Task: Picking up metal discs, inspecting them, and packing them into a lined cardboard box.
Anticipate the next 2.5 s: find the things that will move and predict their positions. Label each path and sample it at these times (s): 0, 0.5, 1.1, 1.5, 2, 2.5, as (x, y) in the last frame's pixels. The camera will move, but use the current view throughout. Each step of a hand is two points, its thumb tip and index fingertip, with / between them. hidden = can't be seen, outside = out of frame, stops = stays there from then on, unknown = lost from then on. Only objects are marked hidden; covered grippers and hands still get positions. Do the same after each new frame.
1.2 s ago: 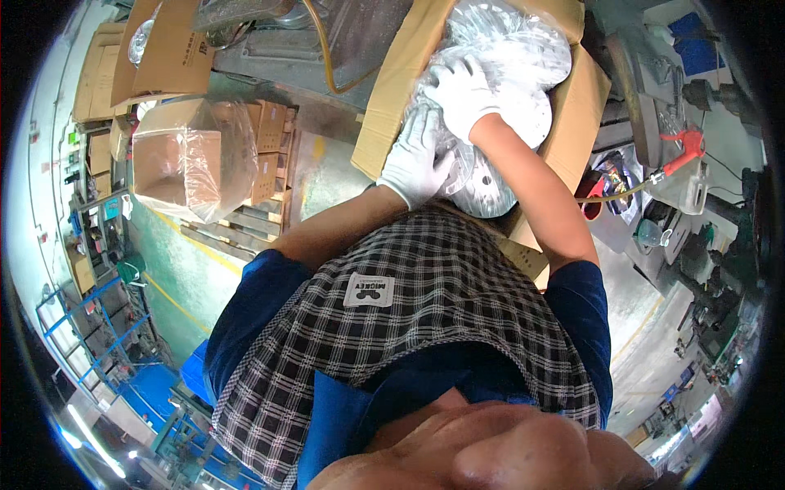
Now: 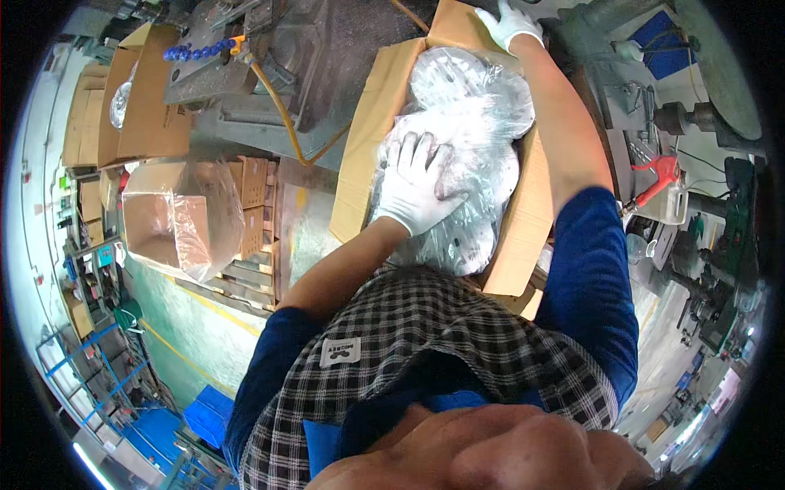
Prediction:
brown cardboard box with flaps: (451, 157) (451, 166) (443, 179) (445, 190) (444, 203) (443, 197)
clear plastic liner bag: (456, 153) (452, 187) (426, 236) stops
left hand: (460, 195)/(444, 146) (450, 188)/(434, 141) (448, 135)/(445, 99) (460, 132)/(452, 97) (462, 128)/(453, 93) (430, 108)/(417, 72)
right hand: (480, 10)/(505, 8) (448, 108)/(463, 80) (456, 124)/(467, 94) (527, 274)/(548, 269) (470, 313)/(468, 301) (429, 220)/(460, 190)

